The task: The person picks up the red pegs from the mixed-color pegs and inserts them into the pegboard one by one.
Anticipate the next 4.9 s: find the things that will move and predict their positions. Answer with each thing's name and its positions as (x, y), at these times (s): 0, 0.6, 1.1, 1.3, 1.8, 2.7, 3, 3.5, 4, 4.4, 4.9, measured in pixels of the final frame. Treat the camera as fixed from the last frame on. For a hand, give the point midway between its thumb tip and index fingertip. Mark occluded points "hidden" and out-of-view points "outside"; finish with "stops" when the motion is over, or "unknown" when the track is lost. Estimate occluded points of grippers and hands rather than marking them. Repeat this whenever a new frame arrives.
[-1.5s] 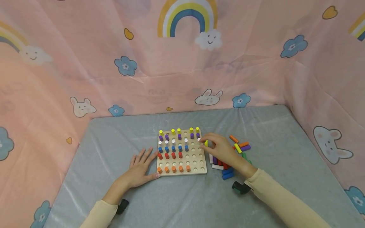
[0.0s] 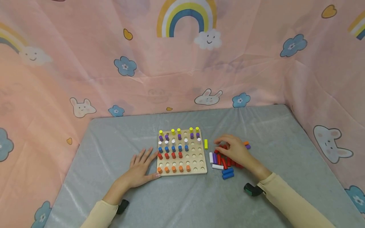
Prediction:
red peg: (219, 148) (218, 148) (218, 148) (217, 149) (217, 148) (216, 148) (216, 147) (216, 145) (214, 145) (213, 145) (210, 145)

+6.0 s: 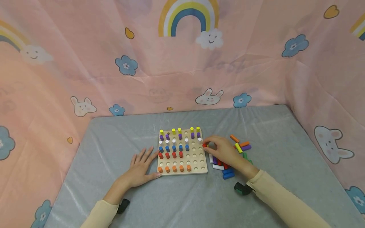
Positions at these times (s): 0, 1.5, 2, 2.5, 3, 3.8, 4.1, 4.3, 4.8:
red peg: (205, 145) (195, 148) (193, 150) (191, 150) (189, 151) stops
right hand: (207, 146) (197, 149) (196, 151) (194, 152) stops

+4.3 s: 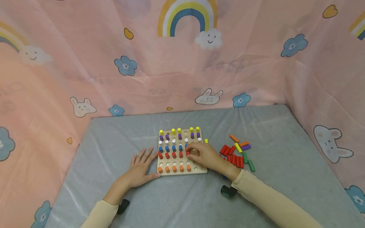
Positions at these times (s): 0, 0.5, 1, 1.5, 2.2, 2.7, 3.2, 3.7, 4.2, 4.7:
right hand: (191, 154) (192, 154) (198, 151) (213, 148) (225, 148) (225, 150) (224, 148) stops

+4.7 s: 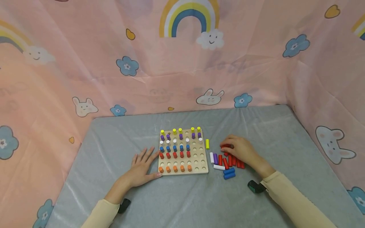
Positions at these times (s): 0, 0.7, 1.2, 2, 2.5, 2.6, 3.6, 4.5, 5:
red peg: (225, 146) (224, 145) (222, 144) (216, 144) (212, 145) (212, 145) (204, 147) (199, 147) (197, 149)
right hand: (225, 148) (225, 147) (223, 145) (218, 146) (215, 147) (214, 147) (207, 148) (201, 149) (200, 151)

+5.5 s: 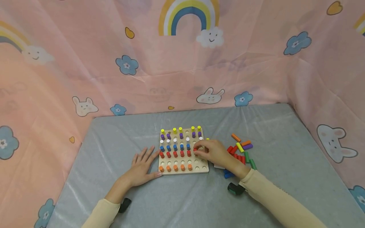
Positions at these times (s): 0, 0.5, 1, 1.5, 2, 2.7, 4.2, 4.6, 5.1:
right hand: (199, 151) (199, 152) (199, 153) (199, 153) (199, 152) (203, 151) (229, 151) stops

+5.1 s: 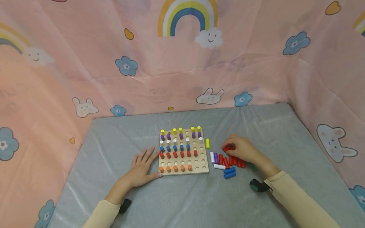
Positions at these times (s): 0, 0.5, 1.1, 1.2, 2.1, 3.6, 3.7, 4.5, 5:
red peg: (227, 148) (226, 148) (222, 144) (221, 144) (217, 145) (208, 148) (207, 148) (204, 149) (204, 150)
right hand: (228, 150) (228, 150) (224, 146) (223, 146) (219, 147) (210, 149) (209, 149) (206, 151) (206, 151)

